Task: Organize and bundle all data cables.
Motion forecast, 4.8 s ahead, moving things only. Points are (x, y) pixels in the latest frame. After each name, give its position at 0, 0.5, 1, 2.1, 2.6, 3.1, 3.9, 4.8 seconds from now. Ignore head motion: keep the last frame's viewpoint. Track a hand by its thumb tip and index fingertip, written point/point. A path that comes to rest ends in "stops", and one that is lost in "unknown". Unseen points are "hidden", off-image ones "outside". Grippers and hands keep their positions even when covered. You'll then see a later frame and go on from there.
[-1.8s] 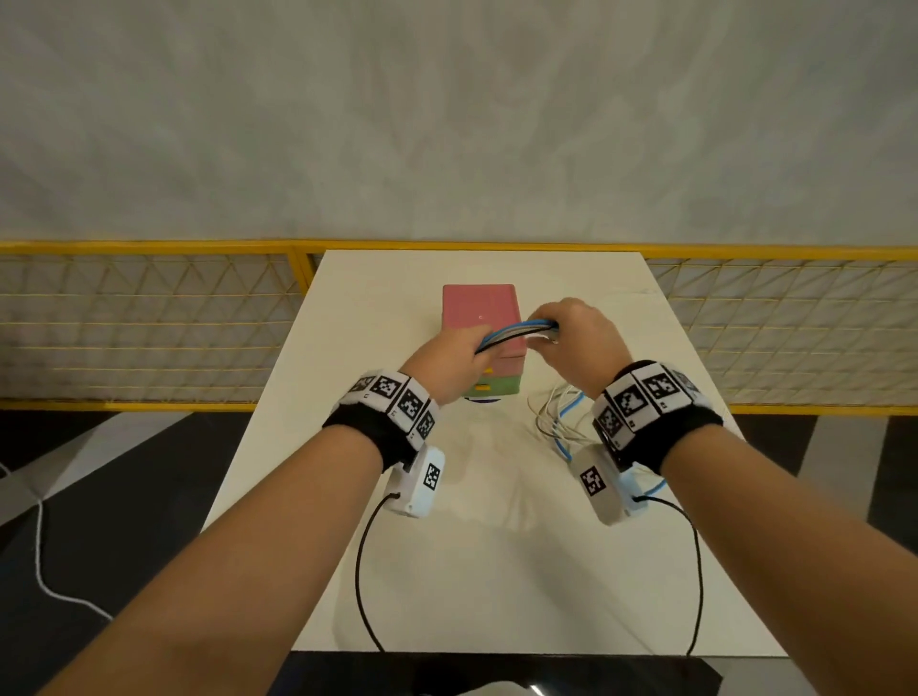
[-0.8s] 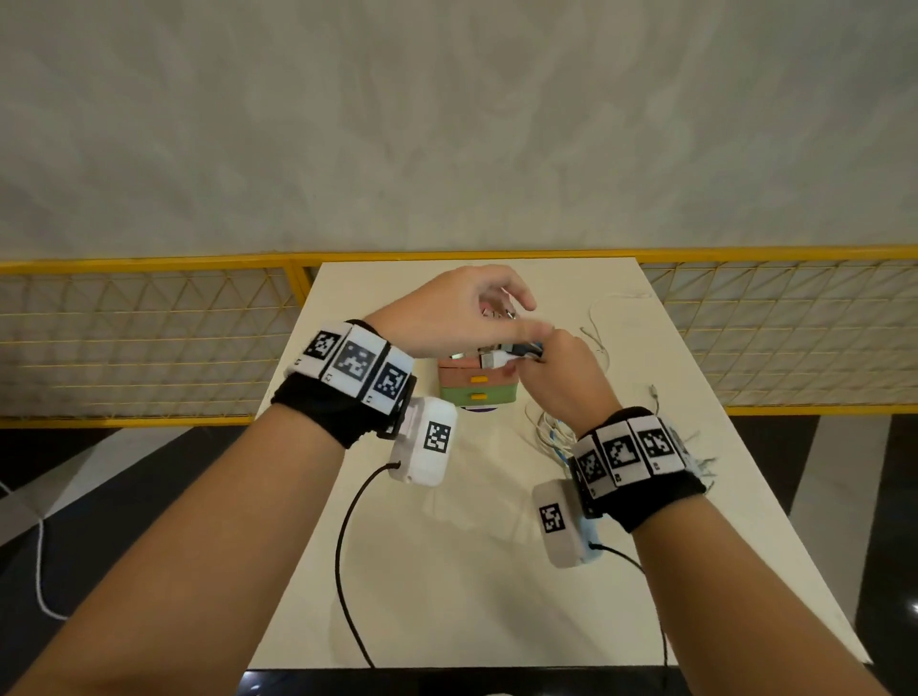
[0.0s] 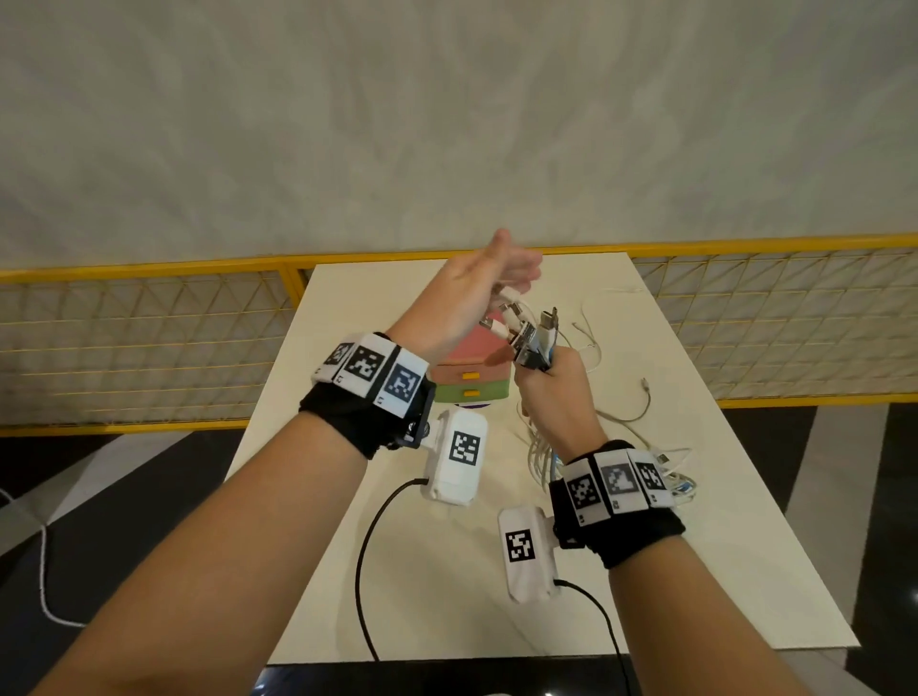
bundle of white, blue and black data cables: (538, 359) (537, 360) (535, 358) (537, 415) (554, 419) (564, 407) (509, 296) (476, 313)
left hand: (506, 231)/(544, 261) (539, 294)/(569, 293) (549, 269)/(578, 290) (552, 293)/(537, 323) (540, 299)/(535, 249) (529, 367)/(511, 321) (466, 269)/(470, 301) (518, 302)/(499, 302)
right hand: (517, 359)/(497, 366) (520, 363)/(509, 364) (525, 366)/(523, 364) (492, 359)/(492, 319) (493, 342)/(501, 361) (485, 331)/(503, 350) (510, 307)/(513, 336) (480, 349)/(459, 347)

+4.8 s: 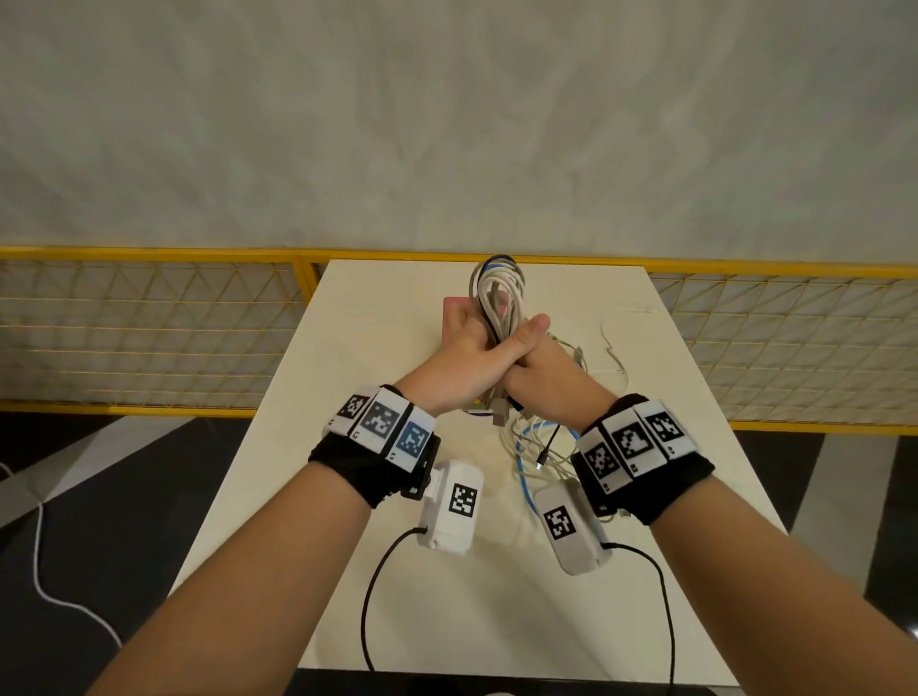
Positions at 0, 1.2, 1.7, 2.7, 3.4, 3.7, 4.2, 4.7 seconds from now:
bundle of white, blue and black data cables: (499, 323) (437, 308) (497, 344) (491, 348) (463, 305) (432, 281) (412, 285) (468, 342)
left hand: (543, 315)/(521, 312) (441, 215)/(459, 256) (541, 362)/(510, 366) (544, 319)/(513, 318) (499, 257)/(486, 297) (469, 216)/(444, 263) (456, 237)/(443, 285) (518, 356)/(488, 341)
right hand: (500, 360)/(481, 357) (508, 380)/(505, 387) (524, 331)/(510, 286) (522, 304)/(486, 308) (476, 386)/(468, 325) (456, 361)/(460, 345) (482, 337)/(494, 358) (479, 326)/(480, 289)

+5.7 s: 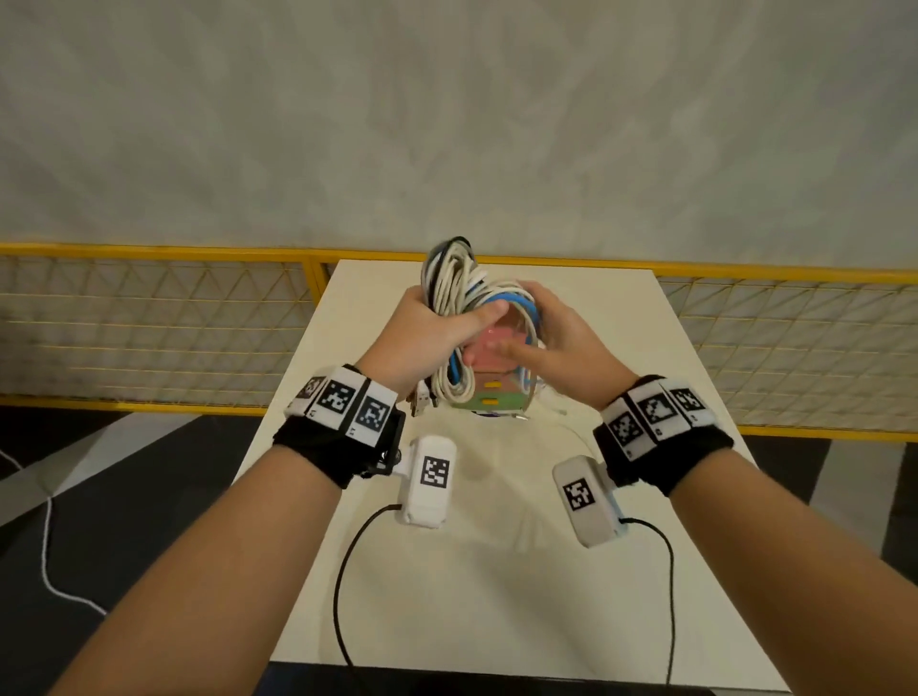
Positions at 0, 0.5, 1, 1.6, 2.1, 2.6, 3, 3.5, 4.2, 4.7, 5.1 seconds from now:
bundle of white, blue and black data cables: (459, 319) (458, 337) (474, 348) (449, 297) (441, 312) (477, 354) (483, 351) (450, 353) (470, 351) (472, 341) (444, 305)
left hand: (497, 298)/(476, 330) (495, 333)/(468, 347) (521, 342)/(487, 323) (488, 284)/(470, 294) (482, 309)/(463, 318) (518, 353)/(511, 354) (532, 374)/(521, 321) (482, 364)/(479, 348) (504, 349)/(492, 336) (513, 343)/(496, 320) (481, 304)/(462, 293)
right hand: (490, 344)/(494, 300) (515, 295)/(501, 319) (489, 327)/(460, 336) (473, 376)/(463, 327) (471, 392)/(499, 401) (491, 353)/(493, 281) (472, 353)/(526, 260) (505, 387)/(501, 313) (514, 323)/(485, 322) (502, 321)/(473, 316) (503, 340)/(495, 369)

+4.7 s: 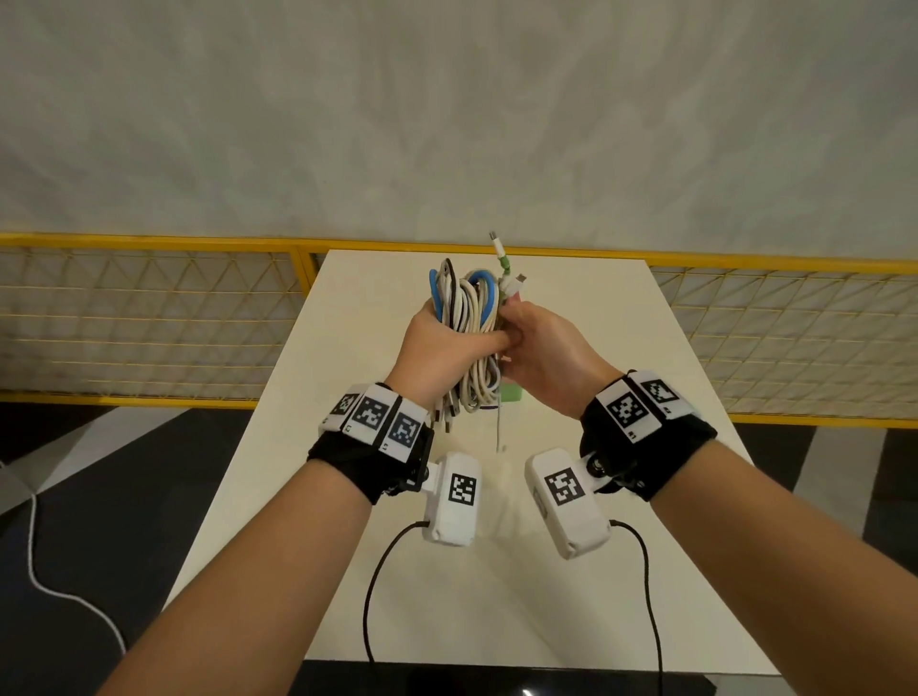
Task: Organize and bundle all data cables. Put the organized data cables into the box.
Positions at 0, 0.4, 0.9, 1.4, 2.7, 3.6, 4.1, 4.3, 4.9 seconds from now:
bundle of white, blue and black data cables: (468, 334) (438, 297) (430, 341) (399, 334) (472, 345) (468, 362) (474, 366) (501, 403) (501, 401)
green plastic drawer with yellow handle: (509, 392) (509, 392) (509, 392) (509, 392) (509, 392) (488, 415) (487, 426) (497, 445) (500, 440)
left hand: (509, 336)/(491, 312) (477, 296)/(457, 285) (462, 341)/(460, 327) (436, 337)/(431, 323) (486, 363)/(476, 345) (470, 388)/(462, 370) (479, 387)/(471, 353) (486, 416)/(483, 395) (488, 413)/(480, 400)
right hand: (498, 314)/(469, 309) (499, 333)/(490, 362) (479, 337)/(477, 313) (449, 344)/(432, 304) (537, 380)/(547, 348) (515, 423)/(533, 419) (522, 424)/(520, 399) (512, 436)/(516, 399) (509, 438)/(507, 395)

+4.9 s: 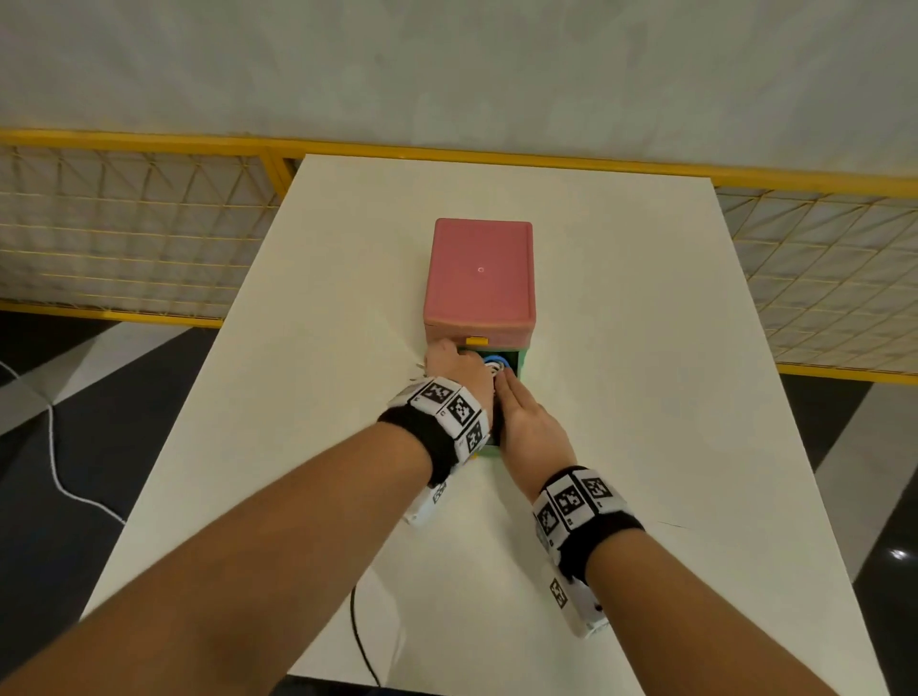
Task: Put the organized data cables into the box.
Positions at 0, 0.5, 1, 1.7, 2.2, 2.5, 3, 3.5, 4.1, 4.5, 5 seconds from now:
bundle of white, blue and black data cables: (492, 373) (488, 372) (481, 382) (483, 376) (477, 389) (487, 386) (488, 386) (490, 387) (487, 386) (484, 383) (471, 387)
green plastic drawer with yellow handle: (495, 431) (495, 431) (495, 431) (495, 431) (495, 431) (495, 431) (495, 431) (495, 431) (495, 431) (495, 431) (466, 424)
left hand: (474, 387)/(467, 368) (484, 397)/(468, 373) (484, 410)/(459, 363) (484, 407)/(462, 364) (471, 388)/(472, 376) (490, 414)/(490, 398) (471, 433)/(486, 396) (489, 424)/(487, 400) (484, 430)/(486, 389) (485, 433)/(483, 390) (446, 314)/(468, 302)
right hand: (498, 421)/(500, 366) (498, 418)/(499, 356) (511, 420)/(499, 354) (500, 422)/(484, 363) (509, 428)/(490, 370) (512, 418)/(507, 404) (513, 431)/(509, 433) (496, 426)/(502, 424) (488, 429)/(497, 435) (490, 435)/(488, 406) (508, 470)/(493, 425)

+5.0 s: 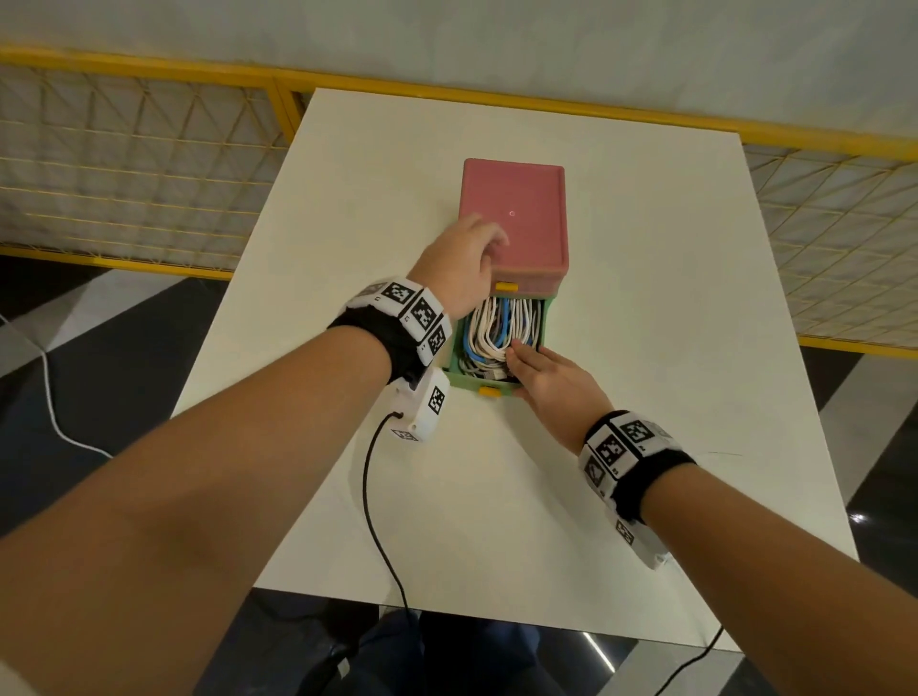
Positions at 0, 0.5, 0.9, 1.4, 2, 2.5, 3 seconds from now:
bundle of white, blue and black data cables: (496, 334) (492, 313) (499, 310) (493, 308) (508, 305) (485, 301) (512, 303)
green plastic drawer with yellow handle: (491, 370) (491, 334) (479, 331) (476, 328) (470, 321) (473, 316) (502, 312)
left hand: (481, 256)/(503, 244) (457, 273)/(499, 234) (454, 270)/(498, 233) (460, 275)/(500, 232) (458, 276)/(500, 238) stops
right hand: (531, 415)/(518, 372) (529, 333)/(511, 310) (516, 353)/(498, 316) (505, 341)/(496, 322) (486, 343)/(490, 304) (495, 331)/(491, 325) (503, 317)/(550, 289)

